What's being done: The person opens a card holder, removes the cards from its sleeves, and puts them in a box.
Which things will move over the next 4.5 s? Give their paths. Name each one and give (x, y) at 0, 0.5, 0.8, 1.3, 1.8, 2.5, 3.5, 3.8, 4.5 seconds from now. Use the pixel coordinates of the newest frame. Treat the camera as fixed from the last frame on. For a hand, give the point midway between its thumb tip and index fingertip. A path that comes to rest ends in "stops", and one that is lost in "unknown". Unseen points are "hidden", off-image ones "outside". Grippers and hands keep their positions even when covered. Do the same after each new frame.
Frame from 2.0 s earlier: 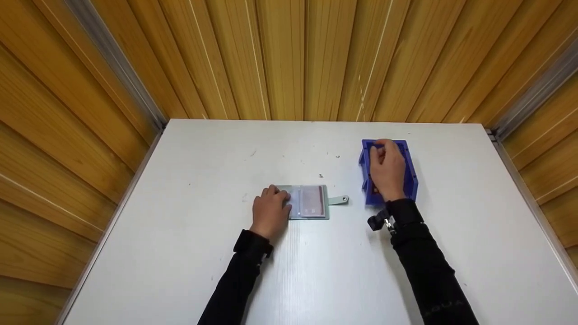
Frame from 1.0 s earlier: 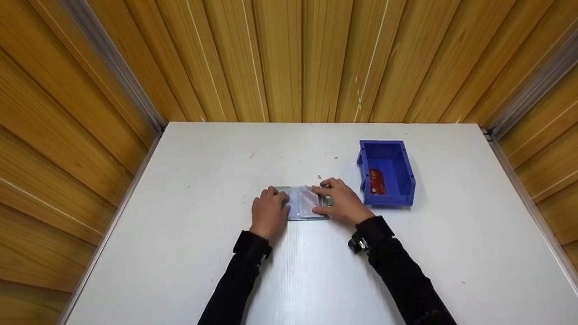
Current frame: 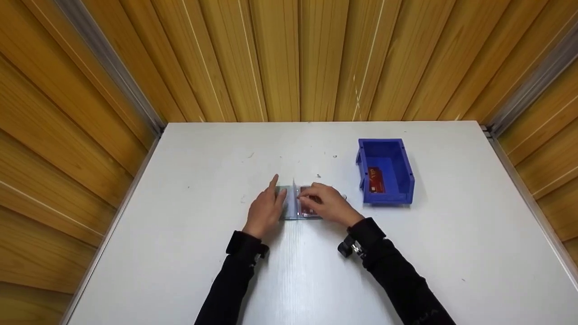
left hand: (286, 187) (290, 204) (289, 205) (289, 205) (289, 204) (305, 203) (309, 202) (307, 206) (297, 203)
right hand: (304, 203) (303, 210) (311, 203) (319, 202) stops

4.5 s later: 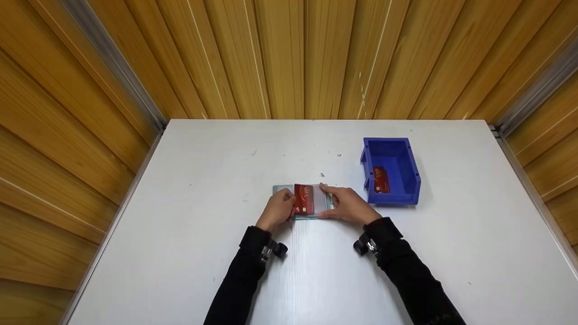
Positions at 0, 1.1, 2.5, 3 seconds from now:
red VIP card: (304, 199) (295, 184) (308, 190) (343, 169)
left hand: (300, 202) (291, 189) (306, 197) (294, 203)
right hand: (323, 203) (323, 203) (316, 188) (353, 169)

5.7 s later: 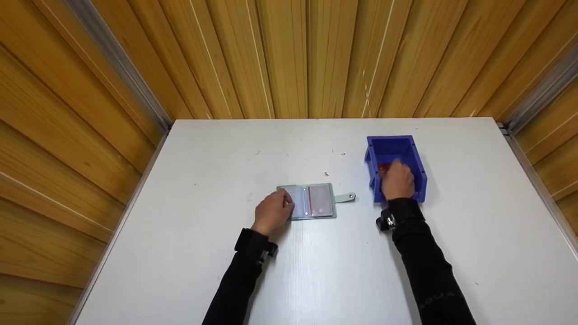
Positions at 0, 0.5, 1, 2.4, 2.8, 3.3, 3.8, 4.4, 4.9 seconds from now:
left hand: (296, 207) (296, 208) (296, 208) (291, 192) (294, 201) (292, 201) (304, 204) (314, 202) (314, 202)
right hand: (393, 171) (393, 157) (332, 182) (308, 201) (307, 208) (328, 200) stops

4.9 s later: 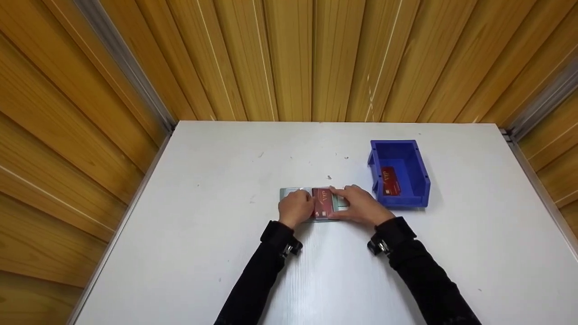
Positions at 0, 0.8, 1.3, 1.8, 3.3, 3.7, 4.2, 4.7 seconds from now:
red VIP card: (322, 203) (305, 202) (306, 188) (308, 186) (331, 185) (379, 170) (405, 164) (395, 171)
left hand: (317, 205) (301, 202) (302, 191) (304, 188) (311, 199) (303, 205) stops
right hand: (334, 205) (335, 206) (334, 206) (336, 202) (344, 181) (392, 165) (420, 159) (408, 166)

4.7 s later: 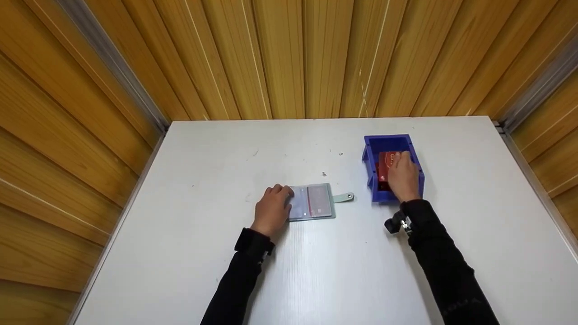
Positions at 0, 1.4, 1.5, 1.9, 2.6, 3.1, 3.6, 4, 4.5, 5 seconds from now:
left hand: (296, 203) (296, 203) (296, 203) (296, 203) (296, 204) (295, 203) (296, 204) (296, 204) (289, 185) (295, 200)
right hand: (402, 160) (388, 169) (388, 170) (389, 167) (328, 176) (320, 200) (325, 206) (330, 204) (306, 205) (311, 205)

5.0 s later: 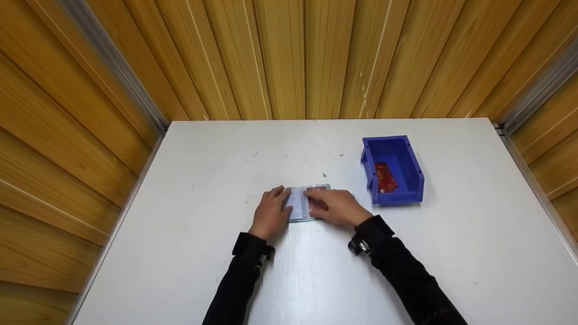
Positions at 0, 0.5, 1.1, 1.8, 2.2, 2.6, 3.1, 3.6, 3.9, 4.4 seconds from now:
red VIP card: (316, 202) (316, 202) (316, 202) (318, 201) (317, 201) (308, 202) (297, 200) (298, 183) stops
left hand: (295, 201) (294, 200) (310, 201) (311, 205) (314, 208) (305, 207) (293, 205) (294, 190) stops
right hand: (312, 206) (326, 202) stops

